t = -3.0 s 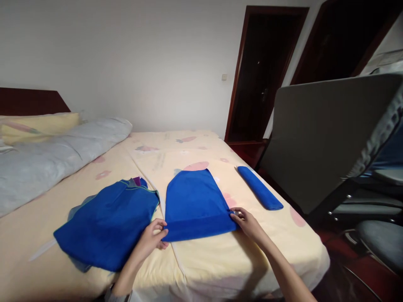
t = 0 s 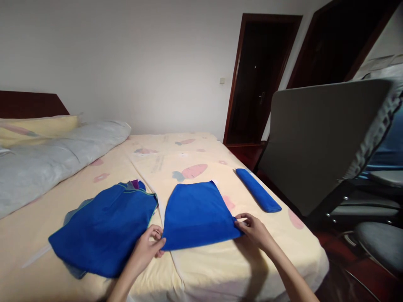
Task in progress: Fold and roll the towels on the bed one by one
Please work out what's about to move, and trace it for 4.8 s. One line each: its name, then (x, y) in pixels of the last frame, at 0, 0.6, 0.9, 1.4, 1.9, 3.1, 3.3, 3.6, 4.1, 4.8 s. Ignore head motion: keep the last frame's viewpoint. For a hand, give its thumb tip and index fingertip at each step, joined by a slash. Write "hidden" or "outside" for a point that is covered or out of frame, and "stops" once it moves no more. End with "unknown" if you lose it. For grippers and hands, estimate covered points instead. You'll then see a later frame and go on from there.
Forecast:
plain blue towel: (198, 218) (199, 218) (196, 206) (195, 205) (201, 217) (200, 212) (200, 211) (203, 213) (203, 228) (200, 211)
left hand: (167, 236)/(162, 234) (159, 249)/(171, 241) (165, 219)/(166, 225) (168, 217)/(165, 224) unknown
right hand: (235, 221)/(235, 219) (242, 238)/(227, 223) (231, 208)/(227, 205) (227, 207)/(227, 204) (235, 215)/(235, 207) (231, 207)/(229, 207) (228, 210)/(229, 205) (232, 209)/(233, 201) (246, 241)/(232, 222) (226, 210)/(224, 203)

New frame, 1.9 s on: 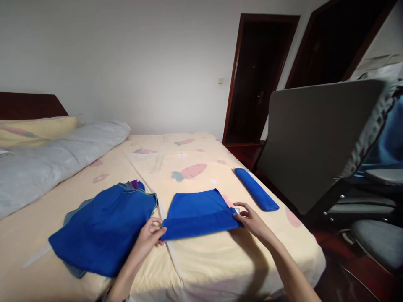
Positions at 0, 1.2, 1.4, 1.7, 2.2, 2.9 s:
plain blue towel: (200, 216) (198, 211) (198, 210) (201, 213) (201, 227) (199, 211)
right hand: (233, 215)/(233, 206) (229, 206)/(227, 206) (226, 209)/(227, 205) (230, 209)/(231, 200) (244, 240)/(230, 221) (224, 209)/(223, 203)

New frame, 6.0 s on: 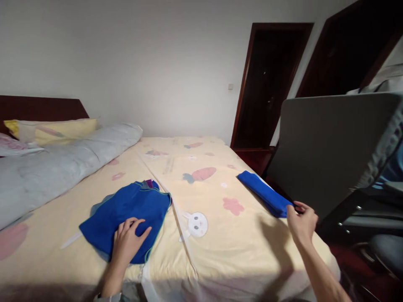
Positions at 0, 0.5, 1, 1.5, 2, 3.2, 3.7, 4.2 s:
blue towel with green trim: (128, 220) (125, 217) (179, 248) (189, 256) (189, 256) outside (237, 298) (230, 261)
left hand: (145, 226)/(143, 221) (158, 224)/(158, 231) (198, 244)/(198, 244) (174, 215)/(174, 210) (178, 208)/(179, 206) unknown

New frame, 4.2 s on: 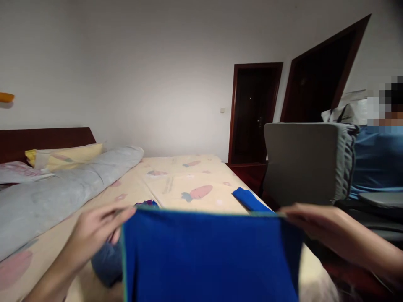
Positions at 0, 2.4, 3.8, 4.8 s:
blue towel with green trim: (211, 258) (202, 232) (200, 219) (202, 226)
left hand: (143, 192)/(144, 193) (167, 266)/(165, 260) (169, 244)/(166, 248) (165, 258)/(163, 254)
right hand: (271, 200)/(266, 201) (253, 257)/(256, 260) (243, 239)/(241, 232) (250, 248)/(251, 244)

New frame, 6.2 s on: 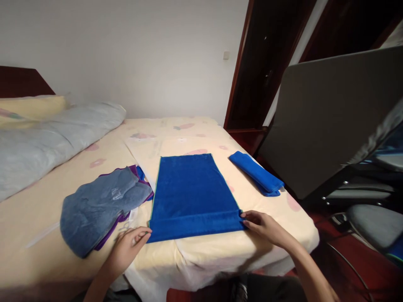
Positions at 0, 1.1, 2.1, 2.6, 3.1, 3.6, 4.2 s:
left hand: (149, 234)/(150, 233) (145, 234)/(150, 230) (149, 217)/(150, 213) unknown
right hand: (244, 221)/(241, 218) (246, 212)/(242, 211) (240, 204)/(237, 205) (239, 204)/(237, 205) (238, 199)/(236, 197) (241, 207)/(238, 204) (246, 217)/(237, 211)

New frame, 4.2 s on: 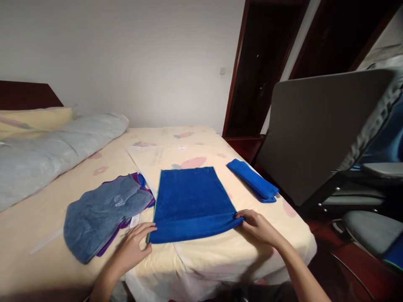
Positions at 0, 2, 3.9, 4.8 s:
right hand: (244, 222)/(235, 217) (238, 213)/(241, 210) (245, 216)/(239, 206) (242, 217)/(234, 213)

